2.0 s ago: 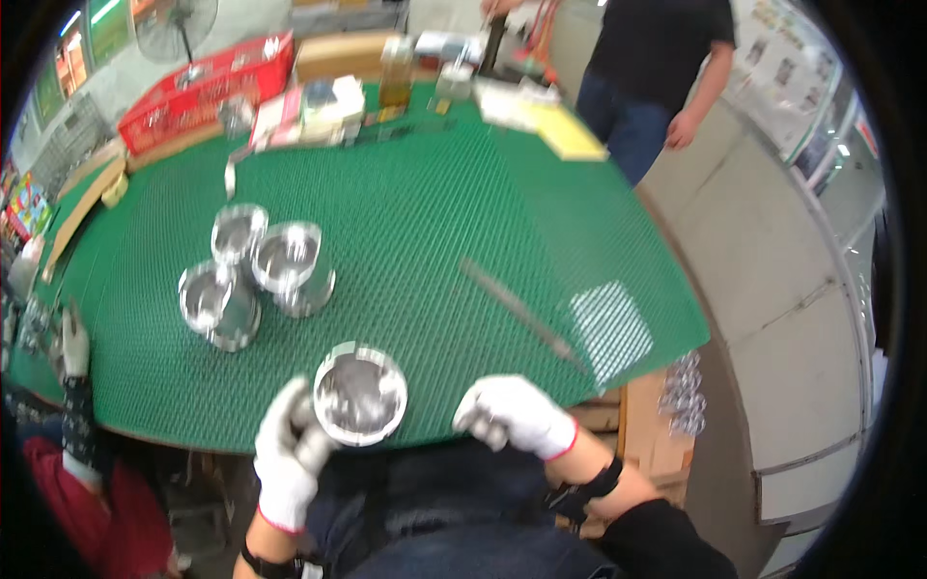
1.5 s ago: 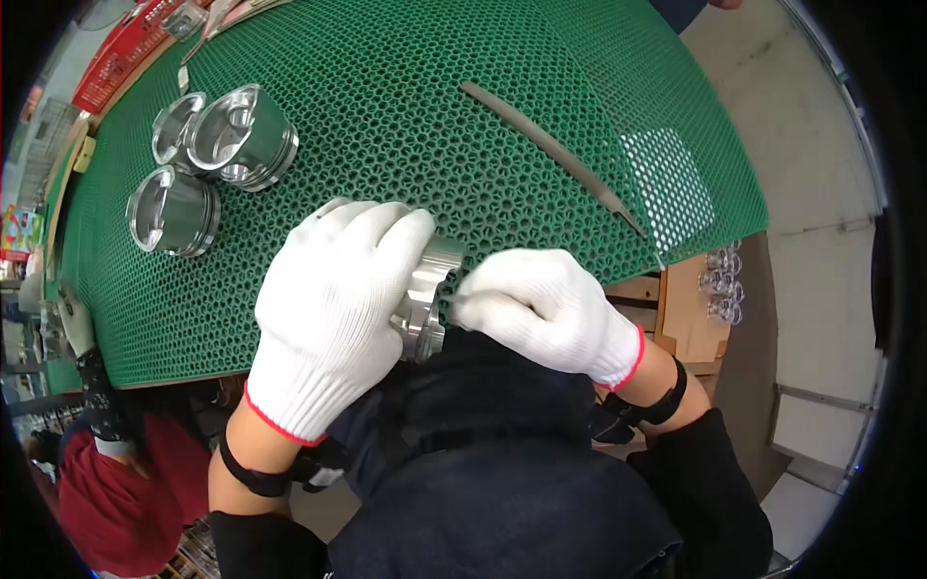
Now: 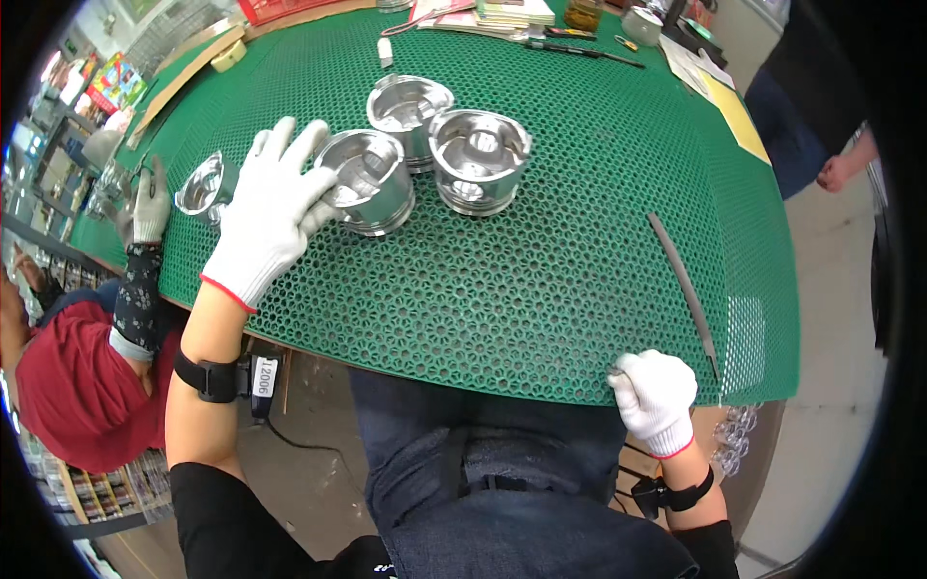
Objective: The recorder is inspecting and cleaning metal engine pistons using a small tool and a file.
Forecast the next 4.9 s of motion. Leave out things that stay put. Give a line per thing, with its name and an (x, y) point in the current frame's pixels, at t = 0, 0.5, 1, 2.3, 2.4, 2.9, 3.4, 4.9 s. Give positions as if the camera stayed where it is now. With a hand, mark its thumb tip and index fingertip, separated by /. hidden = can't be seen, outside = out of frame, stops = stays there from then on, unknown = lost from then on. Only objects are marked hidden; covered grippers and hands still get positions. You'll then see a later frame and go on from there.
shiny metal piston: (365, 181) (521, 313) (516, 347) (523, 336) (528, 335) (582, 346) (545, 314) (577, 323)
small metal deburring scraper: hidden (591, 321) (564, 382) (638, 357) (643, 354) (589, 344) (565, 391) (579, 376)
left hand: (318, 214)/(323, 168) (490, 293)/(491, 271) (513, 422)/(525, 394) (464, 306)/(491, 252) (511, 306)/(546, 263) (542, 324)/(588, 291) (538, 275)/(566, 254) (564, 283)/(571, 263)
right hand: (609, 378)/(622, 373) (609, 345)/(596, 310) (580, 391)/(554, 368) (636, 362)/(610, 345) (643, 357)/(617, 337) (592, 362)/(585, 331) (602, 395)/(586, 379) (582, 381)/(609, 379)

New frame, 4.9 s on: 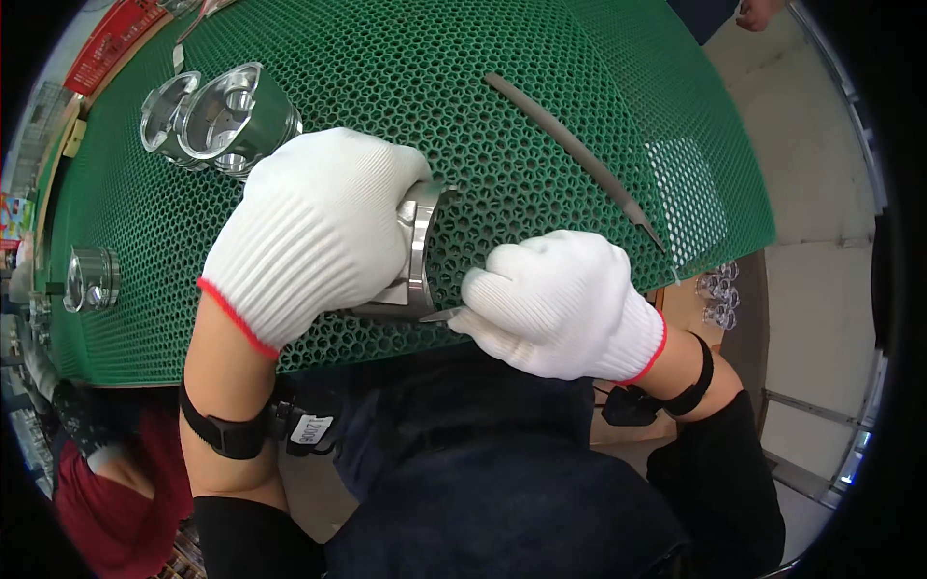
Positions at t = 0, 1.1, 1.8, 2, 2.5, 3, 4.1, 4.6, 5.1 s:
shiny metal piston: (398, 258) (93, 294) (93, 294) (93, 294) (93, 294) (93, 294) (93, 294) hidden hidden
shiny metal piston: (240, 119) (240, 119) (240, 119) (240, 119) (240, 119) (240, 119) (245, 144) (294, 271) (312, 327)
small metal deburring scraper: (450, 314) hidden hidden hidden (759, 418) (730, 253) hidden (354, 214) (430, 331)
left hand: (387, 207)/(396, 179) (384, 521)/(375, 496) (450, 532)/(447, 534) (435, 512)/(435, 501) (389, 469)/(401, 463) (366, 461)/(374, 457) (234, 188)/(233, 166) (256, 231)/(261, 227) (397, 401)/(346, 371)
right hand: (456, 320)/(498, 304) (506, 259)/(522, 253) (501, 268)/(502, 252) (521, 270)/(521, 257) (648, 375)/(668, 321) (840, 415)/(834, 406) (541, 275)/(511, 251) (434, 233)/(379, 197) (462, 324)/(428, 304)

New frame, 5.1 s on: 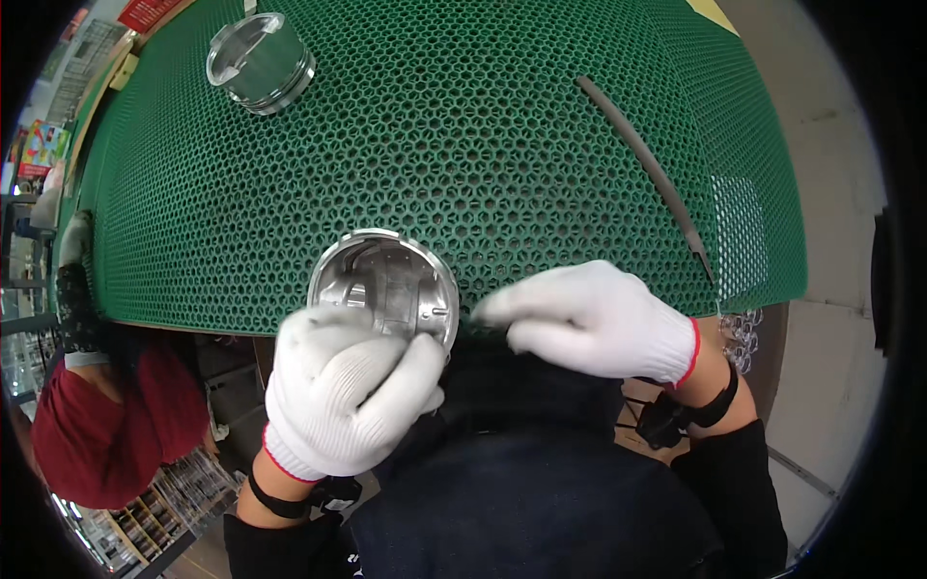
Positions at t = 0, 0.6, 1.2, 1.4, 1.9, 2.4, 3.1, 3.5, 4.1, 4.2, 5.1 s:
shiny metal piston: (384, 297) (413, 217) (406, 252) (419, 245) (432, 265) (517, 264) (354, 234) (414, 268) (543, 258) (525, 238) (521, 259)
small metal deburring scraper: (490, 321) (502, 279) (513, 235) (486, 295) (607, 281) (516, 298) (561, 343) (588, 347) (518, 296) (523, 294) (542, 356)
left hand: (445, 386)/(402, 348) (410, 284)/(386, 234) (449, 338)/(433, 301) (445, 334)/(430, 296) (435, 244)/(445, 165) (480, 236)/(490, 188) (356, 302)/(262, 214) (392, 251)/(375, 165) (496, 228)/(511, 182) (490, 207)/(502, 169) (497, 242)/(519, 181)
right hand: (523, 320)/(491, 294) (582, 230)/(540, 184) (524, 266)/(497, 234) (516, 292)/(476, 274) (607, 291)/(567, 264) (542, 310)/(530, 284) (578, 354)/(541, 326) (598, 344)/(551, 336) (537, 303)/(561, 301) (541, 303)/(570, 298) (561, 344)/(588, 325)

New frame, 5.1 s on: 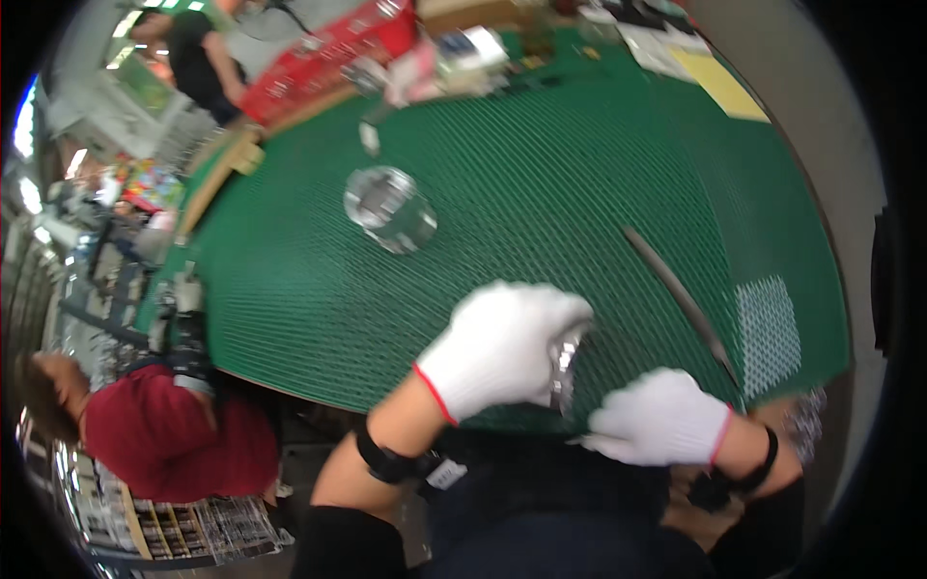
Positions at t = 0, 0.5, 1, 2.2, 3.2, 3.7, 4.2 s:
shiny metal piston: (558, 365) (494, 342) (496, 370) (259, 255) (297, 264) stops
shiny metal piston: (390, 208) (390, 208) (390, 208) (390, 208) (476, 348) (471, 382) (491, 334)
small metal deburring scraper: (582, 440) (590, 437) (599, 434) hidden hidden (572, 369) hidden
long metal file: (682, 298) (636, 334) (543, 385) (687, 247) stops
left hand: (552, 355)/(568, 310) (506, 413)/(427, 294) (500, 431)/(478, 393) (299, 269)/(283, 246) (456, 332)/(450, 330) (489, 446)/(455, 419) (494, 391)/(473, 358)
right hand: (596, 430)/(620, 416) (647, 393)/(657, 337) (601, 431)/(571, 372) (621, 398)/(626, 361) (566, 347)/(538, 319) (577, 386)/(553, 378) (608, 339)/(583, 314)

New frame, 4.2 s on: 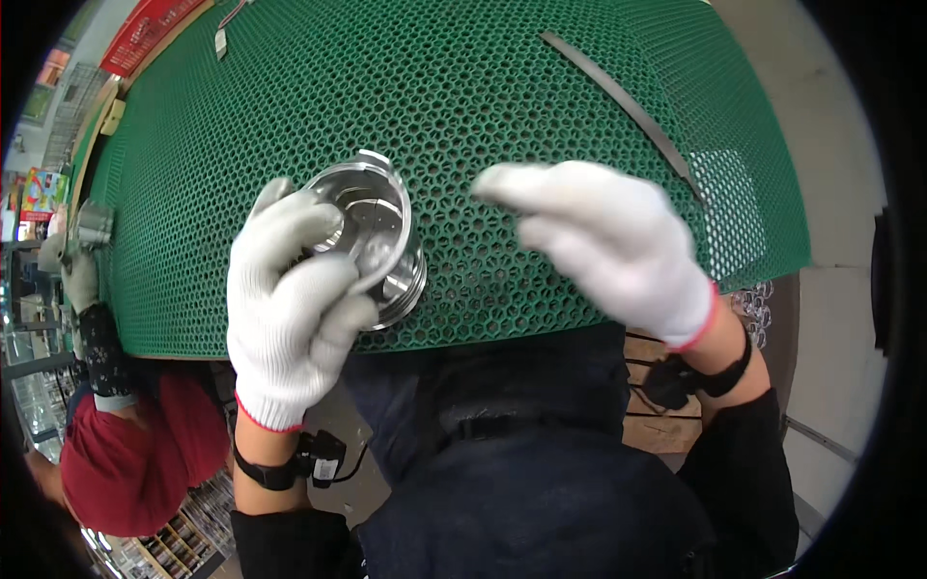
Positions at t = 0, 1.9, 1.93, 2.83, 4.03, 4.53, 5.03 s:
shiny metal piston: (362, 239) (349, 250) (347, 260) (486, 289) (354, 265) (332, 263) (155, 247)
small metal deburring scraper: hidden hidden hidden (499, 255) (531, 71) (565, 88) (565, 88)
left hand: (385, 319)/(346, 276) (370, 251)/(291, 187) (351, 259)/(267, 209) (469, 265)/(507, 210) (322, 329)/(286, 261) (325, 366)/(292, 305) (186, 232)/(166, 217)
right hand: (540, 223)/(498, 189) (589, 327)/(563, 310) (589, 325)/(564, 307) (537, 275)/(541, 293) (615, 186)/(608, 67) unknown

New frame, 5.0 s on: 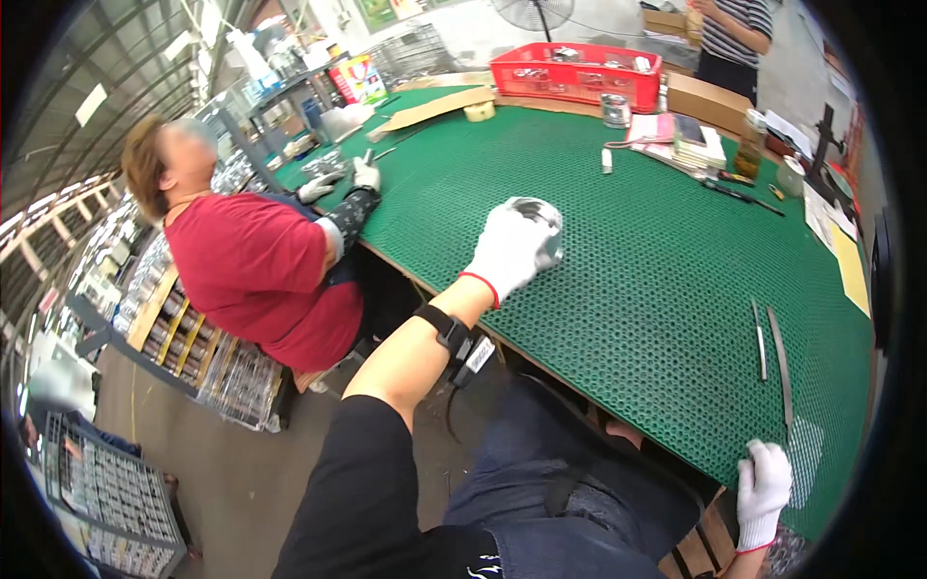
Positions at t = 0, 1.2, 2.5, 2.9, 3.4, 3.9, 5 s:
shiny metal piston: (533, 233) (504, 222) hidden hidden hidden hidden hidden
left hand: (554, 248)/(553, 228) (522, 303)/(532, 286) (781, 521)/(820, 493) (781, 515)/(824, 485) (772, 504)/(819, 464) (769, 500)/(793, 474) (767, 511)/(819, 468)
right hand: (747, 469)/(754, 446) (717, 476)/(728, 462) outside outside outside outside outside

